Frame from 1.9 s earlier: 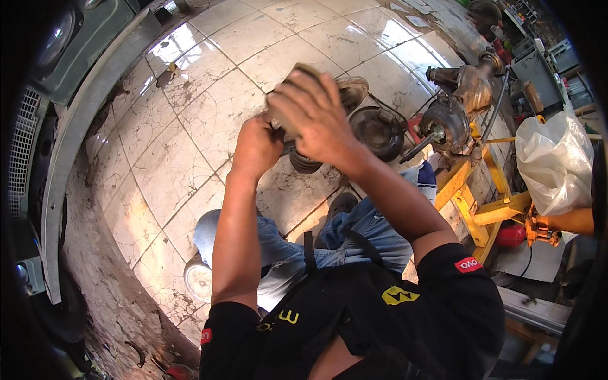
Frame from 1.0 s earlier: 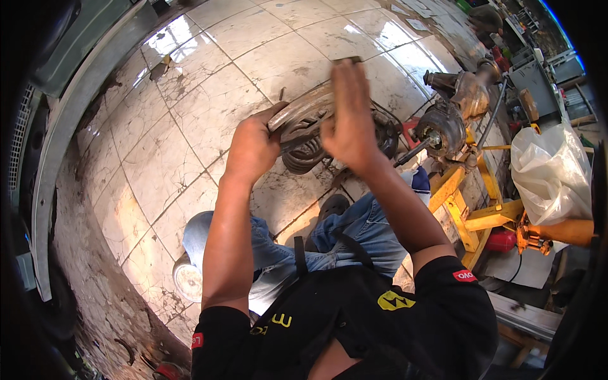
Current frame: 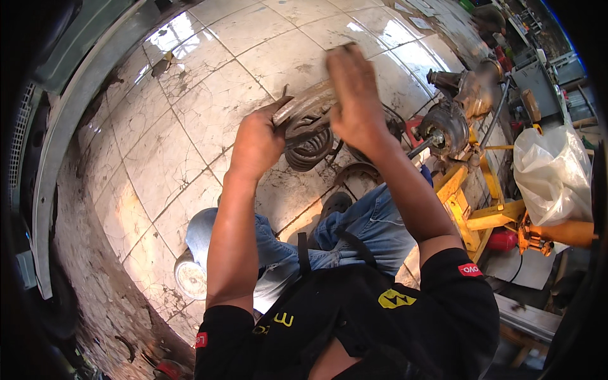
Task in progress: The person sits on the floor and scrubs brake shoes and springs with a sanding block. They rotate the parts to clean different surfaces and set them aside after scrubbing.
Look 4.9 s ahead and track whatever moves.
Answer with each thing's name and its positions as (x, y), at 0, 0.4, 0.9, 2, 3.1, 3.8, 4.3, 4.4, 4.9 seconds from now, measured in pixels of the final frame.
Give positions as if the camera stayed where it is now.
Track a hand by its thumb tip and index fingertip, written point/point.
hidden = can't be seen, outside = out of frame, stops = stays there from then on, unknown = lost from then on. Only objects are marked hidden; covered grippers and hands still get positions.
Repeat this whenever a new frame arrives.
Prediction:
round metal brake backing plate: (313, 106) (305, 111) (310, 111) (311, 112) (302, 117) (311, 111) (304, 113) (295, 123) (298, 117)
brown sanding pad: (342, 53) (328, 62) (321, 66) (316, 69) (308, 70) (316, 63) (316, 63) (308, 71) (310, 70)
right hand: (334, 109)/(329, 59) (326, 111)/(314, 67) (329, 97)/(312, 65) (333, 100)/(312, 65) (324, 106)/(299, 62) (334, 98)/(311, 59) (321, 105)/(301, 66) (318, 112)/(295, 74) (323, 102)/(295, 63)

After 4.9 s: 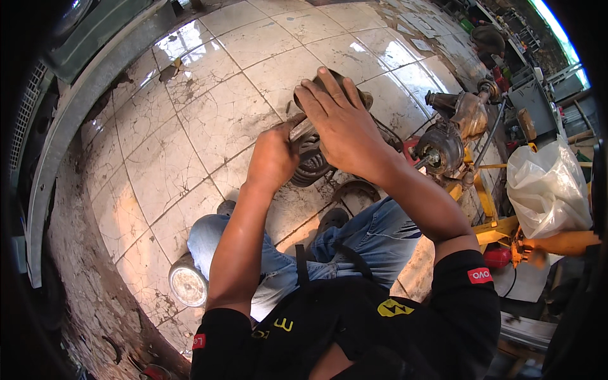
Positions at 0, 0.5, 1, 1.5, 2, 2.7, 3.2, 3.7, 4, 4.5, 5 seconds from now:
round metal brake backing plate: (306, 129) (331, 119) (320, 129) (319, 128) (318, 127) (326, 117) (326, 115) (324, 120) (324, 118) (332, 114) (311, 125)
brown sanding pad: (321, 85) (356, 77) (335, 85) (323, 86) (324, 86) (335, 79) (374, 78) (363, 71) (356, 73) (374, 81) (331, 82)
left hand: (294, 143)/(301, 115) (295, 146)/(302, 117) (293, 148)/(306, 115) (293, 147)/(307, 115) (296, 145)/(311, 110) (298, 136)/(301, 107) (293, 128)/(291, 120) (288, 132)/(287, 121) (294, 131)/(292, 119) (297, 135)/(303, 106) (291, 141)/(299, 107)
right hand: (330, 117)/(308, 78) (371, 110)/(348, 62) (345, 117)/(329, 82) (342, 111)/(326, 80) (343, 112)/(331, 78) (361, 106)/(331, 63) (373, 103)/(365, 65) (373, 107)/(356, 64) (356, 103)/(340, 70) (372, 111)/(364, 67) (354, 121)/(337, 78)

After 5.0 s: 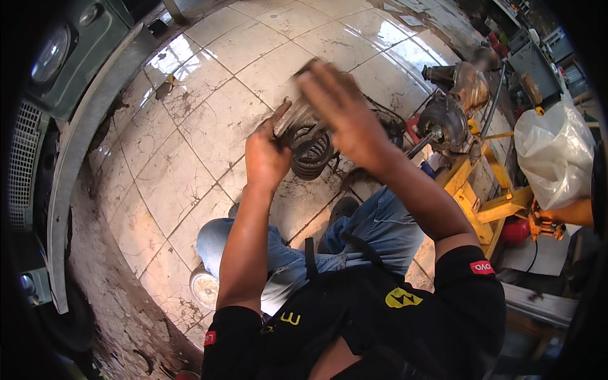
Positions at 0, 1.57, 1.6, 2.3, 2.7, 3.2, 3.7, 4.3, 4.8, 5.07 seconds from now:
round metal brake backing plate: (300, 122) (309, 121) (307, 120) (302, 124) (310, 121) (311, 117) (314, 114) (315, 113) (300, 121) (294, 136)
brown sanding pad: (310, 76) (320, 80) (321, 79) (315, 87) (330, 68) (323, 65) (327, 61) (331, 64) (312, 70) (295, 93)
right hand: (342, 111)/(313, 72) (334, 109)/(320, 66) (331, 116)/(314, 75) (334, 115)/(311, 76) (333, 114)/(312, 81) (332, 111)/(310, 82) (336, 106)/(311, 77) (343, 114)/(312, 79) (340, 121)/(304, 87) (329, 130)/(295, 93)

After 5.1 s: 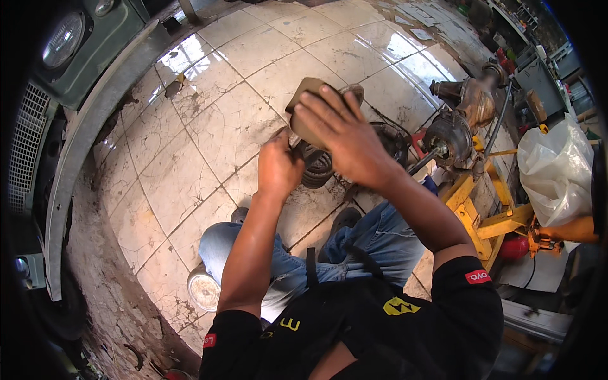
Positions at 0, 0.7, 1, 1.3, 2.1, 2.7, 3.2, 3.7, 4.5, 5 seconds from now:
round metal brake backing plate: (302, 144) (324, 125) (315, 129) (323, 124) (298, 142) (309, 132) (302, 142) (304, 143) (316, 135) (315, 134)
brown sanding pad: (306, 103) (344, 75) (332, 77) (348, 73) (306, 108) (320, 93) (314, 110) (322, 108) (338, 89) (335, 90)
right hand: (336, 140)/(307, 102) (349, 122)/(333, 79) (346, 125)/(327, 83) (342, 119)/(332, 79) (323, 128)/(305, 99) (339, 125)/(323, 85) (346, 124)/(324, 88) (353, 130)/(324, 94) (353, 134)/(334, 93) (356, 132)/(334, 89)

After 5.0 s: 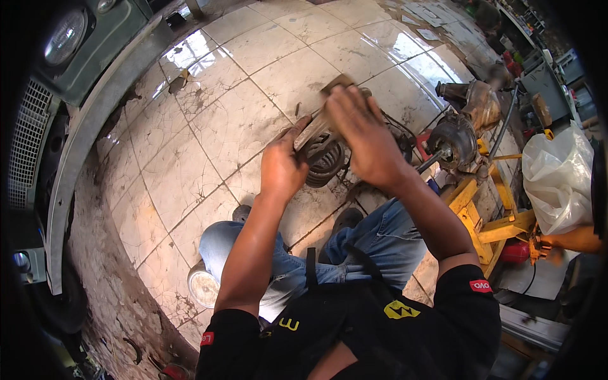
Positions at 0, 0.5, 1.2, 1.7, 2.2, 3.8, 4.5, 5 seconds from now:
round metal brake backing plate: (316, 133) (327, 125) (307, 136) (316, 134) (320, 131) (324, 125) (330, 124) (318, 132)
brown sanding pad: (337, 89) (349, 90) (322, 103) (330, 99) (340, 98) (338, 81) (354, 159) (356, 176)
left hand: (299, 152)/(306, 113) (299, 150)/(306, 112) (298, 151)/(304, 117) (297, 151)/(306, 115) (297, 151)/(305, 115) (296, 148)/(304, 112) (299, 135)/(293, 123) (278, 149)/(273, 133)
right hand: (359, 132)/(337, 88) (361, 130)/(343, 82) (353, 126)/(328, 86) (351, 135)/(335, 87) (353, 139)/(340, 88) (347, 110)/(331, 78) (367, 162)/(368, 156) (364, 181)/(370, 178)

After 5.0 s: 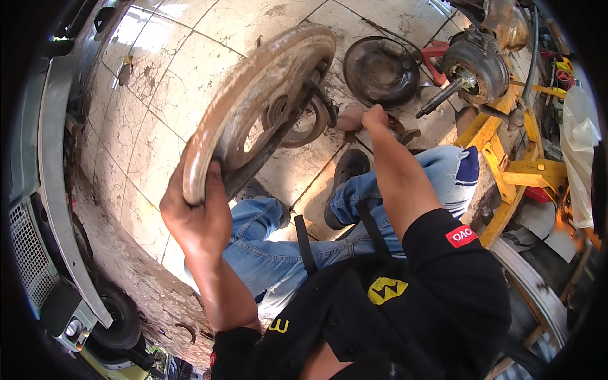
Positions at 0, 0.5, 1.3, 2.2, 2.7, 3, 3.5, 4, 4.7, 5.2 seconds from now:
round metal brake backing plate: (261, 109) (265, 113) (266, 104) (278, 92) (271, 87) (257, 87) (175, 103) (203, 127) (240, 134) (244, 140)
rusty curved brake shoe: (399, 127) (396, 127) (364, 92) (369, 15) (253, 23) (343, 0) (404, 25) (354, 99) (325, 85) (326, 92)
left hand: (208, 164)/(194, 142) (211, 176)/(198, 145) (229, 155)/(218, 113) (239, 137)/(235, 94) (244, 136)/(236, 94) (227, 129)/(215, 90) (144, 138)/(139, 131) (184, 144)/(188, 145) (232, 155)/(237, 161) (226, 140)/(235, 137)
right hand: (363, 113)/(370, 107) (370, 112)/(373, 107) (385, 97)/(379, 81) (426, 110)/(432, 13) (307, 64)/outside (364, 47)/outside (411, 56)/(427, 20) (362, 104)/(364, 75) (333, 94)/(338, 76) (334, 100)/(340, 78)

